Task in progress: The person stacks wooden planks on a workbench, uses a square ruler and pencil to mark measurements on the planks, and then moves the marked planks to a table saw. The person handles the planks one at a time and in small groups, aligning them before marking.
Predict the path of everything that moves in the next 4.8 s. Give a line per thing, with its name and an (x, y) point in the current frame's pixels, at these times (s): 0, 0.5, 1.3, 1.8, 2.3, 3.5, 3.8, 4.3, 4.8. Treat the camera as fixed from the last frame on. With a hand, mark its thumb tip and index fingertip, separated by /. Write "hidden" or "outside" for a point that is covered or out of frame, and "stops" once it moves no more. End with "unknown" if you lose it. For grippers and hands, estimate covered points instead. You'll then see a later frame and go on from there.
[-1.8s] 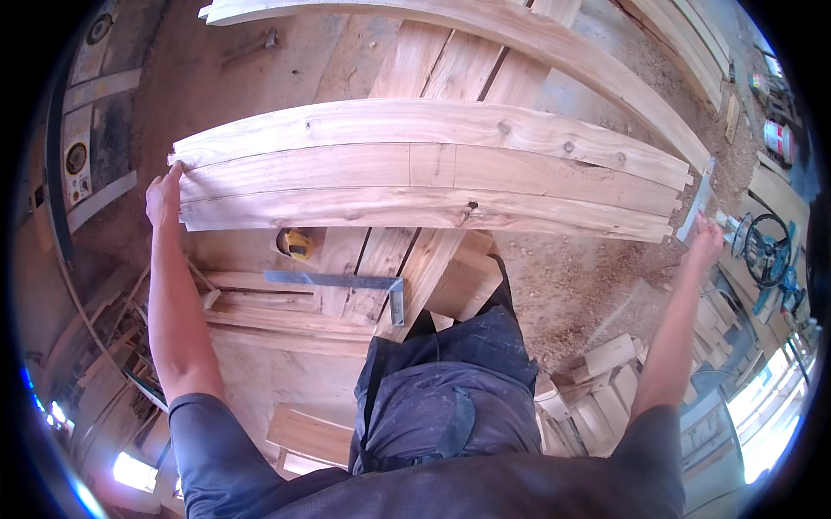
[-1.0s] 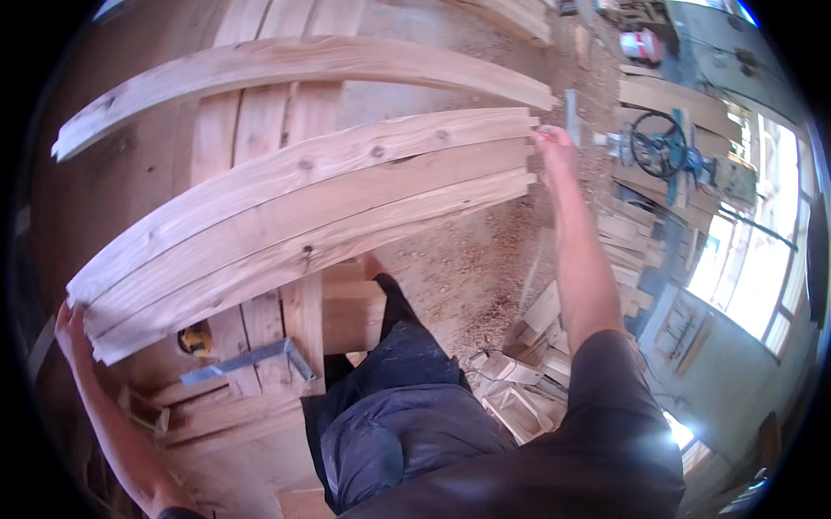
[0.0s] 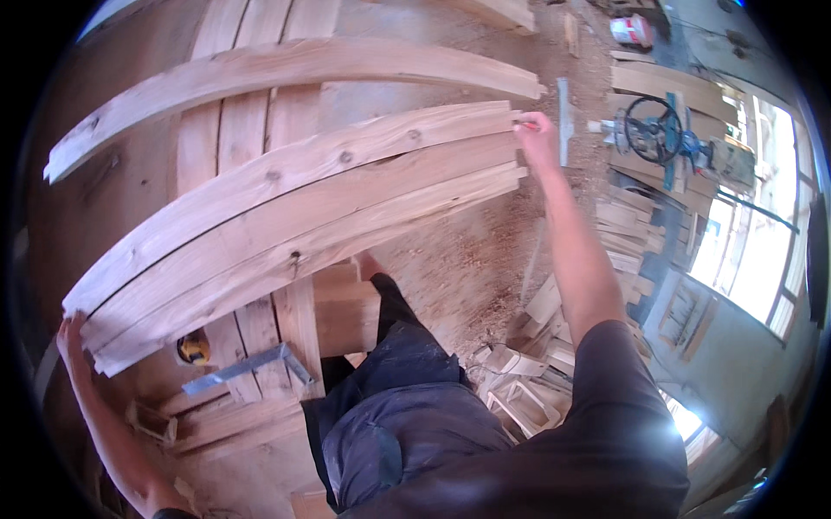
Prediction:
curved plank with round knots: (249, 186) (265, 173) (263, 171) (272, 172) (274, 169) (247, 169) stops
curved plank with dark knothole: (277, 263) (277, 263) (277, 263) (277, 263) (277, 263) (286, 257) (250, 269) (243, 275) (265, 266)
left hand: (77, 314)/(80, 313) (86, 309)/(82, 307) (80, 304)/(80, 322) (76, 300)/(67, 308) (76, 300)/(62, 307) (98, 348)/(85, 334) (103, 351)/(88, 339) (104, 352)/(83, 343) (73, 333)/(63, 320)
right hand: (517, 126)/(520, 119) (529, 121)/(533, 113) (520, 121)/(524, 113) (522, 125)/(526, 117) (522, 122)/(526, 118) (535, 153)/(535, 145) (546, 146)/(549, 137) (531, 145)/(533, 137) (512, 119)/(514, 113)

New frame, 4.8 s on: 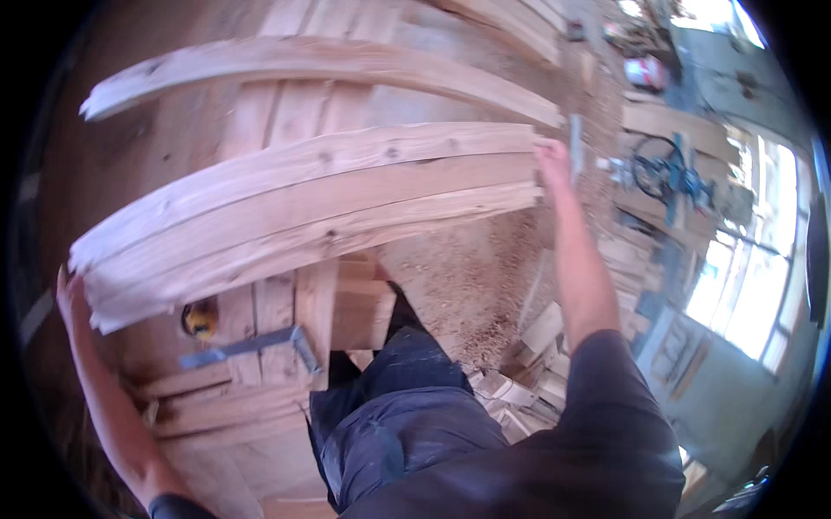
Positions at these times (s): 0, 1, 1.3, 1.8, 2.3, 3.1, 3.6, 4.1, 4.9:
metal try square: (264, 341) (264, 341) (263, 331) (230, 450) (259, 225) (270, 211) stops
red pencil: hidden (552, 175) (517, 233) (446, 280) (421, 287) (352, 290) (332, 298) (319, 281) (312, 278)
left hand: (76, 275)/(69, 260) (290, 351)/(273, 359) (321, 357)/(303, 361) (255, 452)/(257, 451) (246, 317)/(243, 303) (240, 299)/(243, 278) (241, 297)/(244, 275) (243, 297)/(245, 276) (241, 297)/(243, 286)
right hand: (536, 149)/(538, 144) (543, 178)/(546, 173) (511, 238)/(513, 230) (443, 292)/(444, 283) (421, 299)/(420, 289) (352, 302)/(348, 297) (338, 314)/(331, 310) (326, 299)/(318, 293) (307, 293)/(314, 289)

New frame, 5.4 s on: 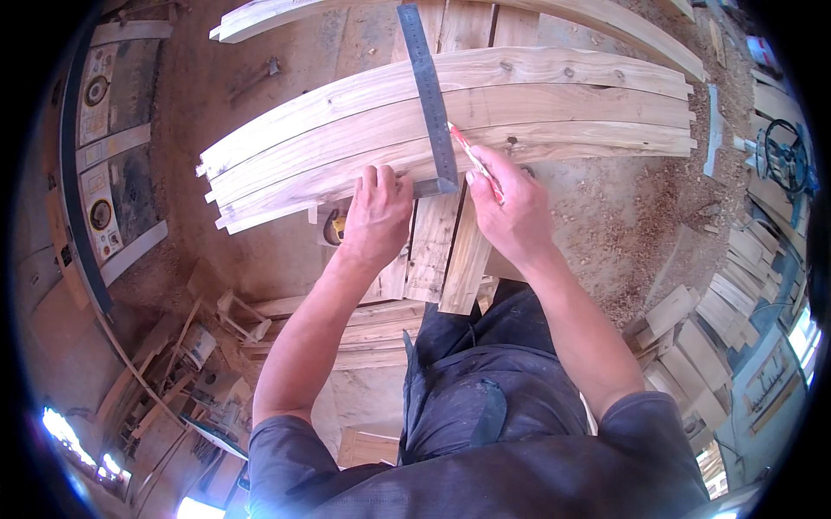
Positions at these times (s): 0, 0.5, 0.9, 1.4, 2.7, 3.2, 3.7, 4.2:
metal try square: (435, 119) (435, 116) (434, 113) (437, 112) (476, 111) stops
red pencil: (475, 161) (484, 207) (473, 97) (478, 234) (530, 211) (523, 208) (521, 201) (520, 195)
left hand: (397, 205)/(400, 193) (397, 204)/(400, 194) (394, 206)/(401, 193) (399, 205)/(401, 193) (434, 197)/(435, 183) stops
right hand: (478, 175)/(479, 151) (489, 211)/(484, 196) (480, 107)/(476, 84) (491, 238)/(481, 220) (537, 225)/(534, 203) (528, 223)/(527, 204) (526, 217)/(524, 196) (525, 212)/(525, 190)

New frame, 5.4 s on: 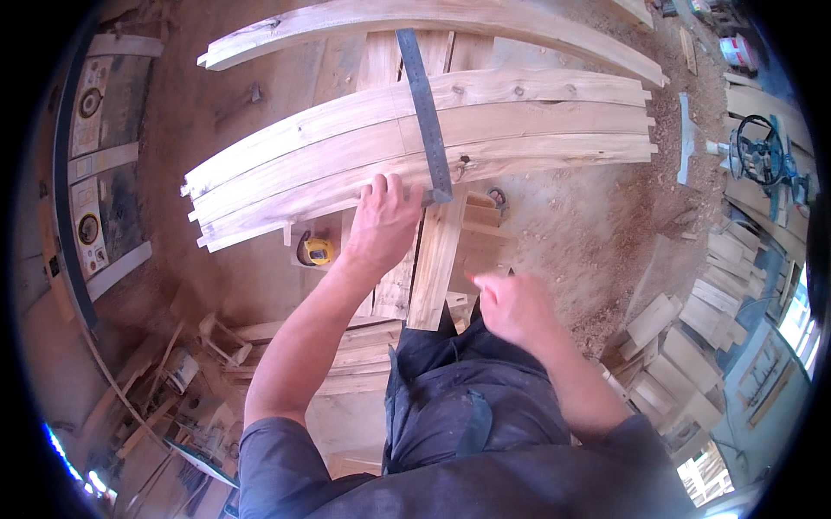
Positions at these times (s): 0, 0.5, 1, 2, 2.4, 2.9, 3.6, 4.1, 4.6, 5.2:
metal try square: (430, 130) (400, 238) (380, 252) (377, 265) stops
red pencil: (473, 279) (733, 202) (717, 163) (704, 136) hidden hidden hidden hidden hidden hidden
curved plank with round knots: (410, 99) (410, 99) (410, 99) (410, 99) (410, 99) (410, 99) (410, 99) (410, 97) (427, 79) (431, 28)
curved plank with knot near end: (422, 13) (422, 13) (422, 13) (422, 13) (422, 13) (439, 22) (438, 26) (430, 7) stops
left hand: (399, 215)/(412, 193) (435, 299)/(430, 283) (424, 285)/(404, 276) (378, 174)/(344, 173) (350, 139)/(309, 144) (374, 37)/outside (352, 50)/(359, 14) (327, 139)/(289, 149) (377, 101)/(337, 115) (371, 107)/(339, 127)
right hand: (491, 290)/(481, 279) (731, 304)/(730, 265) unknown

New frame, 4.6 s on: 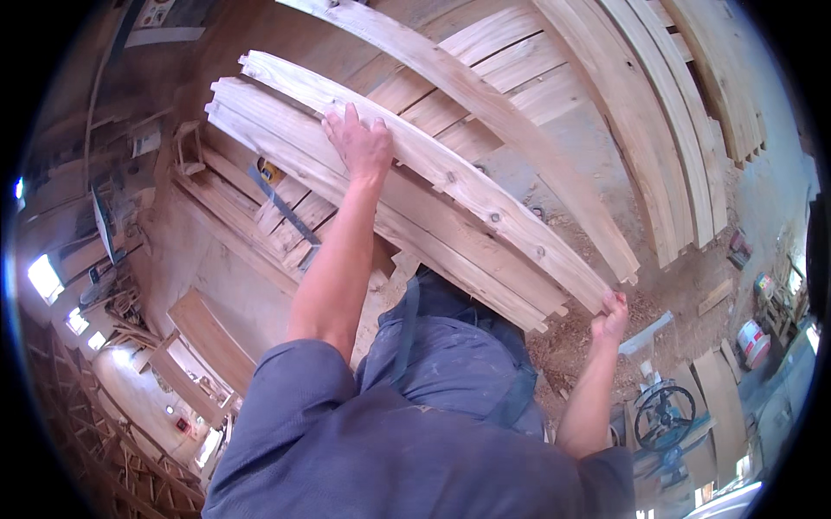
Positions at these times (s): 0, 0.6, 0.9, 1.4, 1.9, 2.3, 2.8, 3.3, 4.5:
curved plank with round knots: (403, 140) (452, 98) stops
curved plank with dark knothole: (382, 218) (382, 218) (349, 199) (356, 211) (407, 148) (423, 129) (414, 126) (420, 118) (420, 118)
curved plank with orange grain: (597, 78) (597, 78) (597, 78) (597, 78) (597, 78) (597, 78) (597, 78) (627, 104) (354, 217)
left hand: (374, 117)/(343, 103) (356, 124)/(334, 114) (312, 190)/(323, 188) (326, 179)/(326, 187) (371, 108)/(370, 128) (402, 102)/(392, 106) (394, 112)/(387, 110) (592, 122)/(565, 104) (359, 227)/(378, 210)
right hand: (606, 294)/(613, 285) (611, 308)/(610, 298) (548, 326)/(552, 303) (525, 356)/(540, 333) (585, 333)/(603, 314) (582, 302)/(595, 293) (656, 283)/(650, 279) (650, 268)/(651, 259) (556, 344)/(558, 338)

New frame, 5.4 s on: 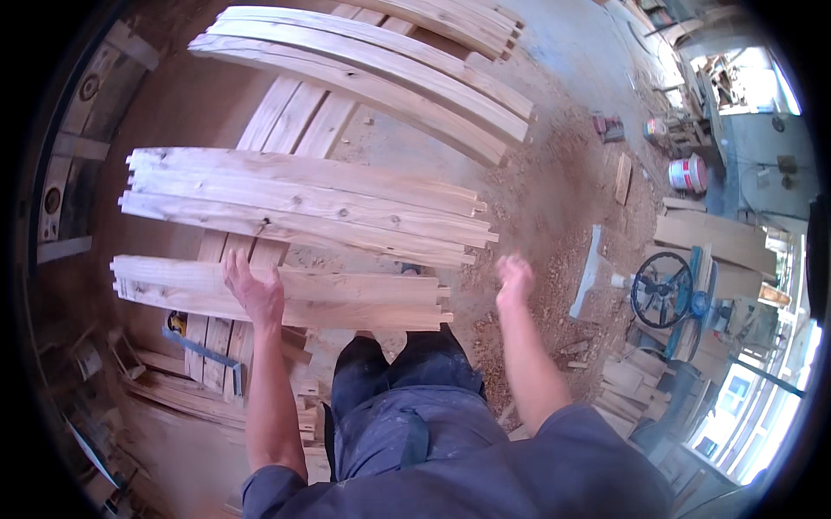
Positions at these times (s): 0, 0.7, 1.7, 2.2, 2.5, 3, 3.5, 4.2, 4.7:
red pencil: hidden hidden (508, 283) (518, 229) hidden hidden hidden hidden hidden
smooth curved plank with pencil lines: (223, 276) (223, 276) (223, 276) (223, 276) (223, 276) (223, 276) (223, 276) (230, 306) (229, 302)
curved plank with orange grain: (231, 301) (229, 308) (229, 308) (229, 308) (229, 308) (229, 308) (229, 308) (226, 332) (229, 326)
curved plank with dark scar: (331, 75) (371, 94) (250, 203) (242, 226) (261, 248) (253, 257) (251, 256) (235, 280) (231, 275)
left hand: (267, 265)/(237, 251) (391, 104)/(362, 105) (228, 224)/(264, 186) (227, 258)/(237, 248) (234, 257)/(228, 228) (229, 257)/(223, 237) (211, 260)/(218, 239) (202, 340)/(189, 317) (195, 384)/(182, 368)
right hand: (505, 259)/(509, 255) (508, 169)/(500, 164) (517, 295)/(512, 293) (517, 249)/(517, 251) (514, 257)/(514, 253) (488, 261)/(485, 255) (466, 264)/(459, 262) (447, 307)/(463, 298) (437, 302)/(458, 289)

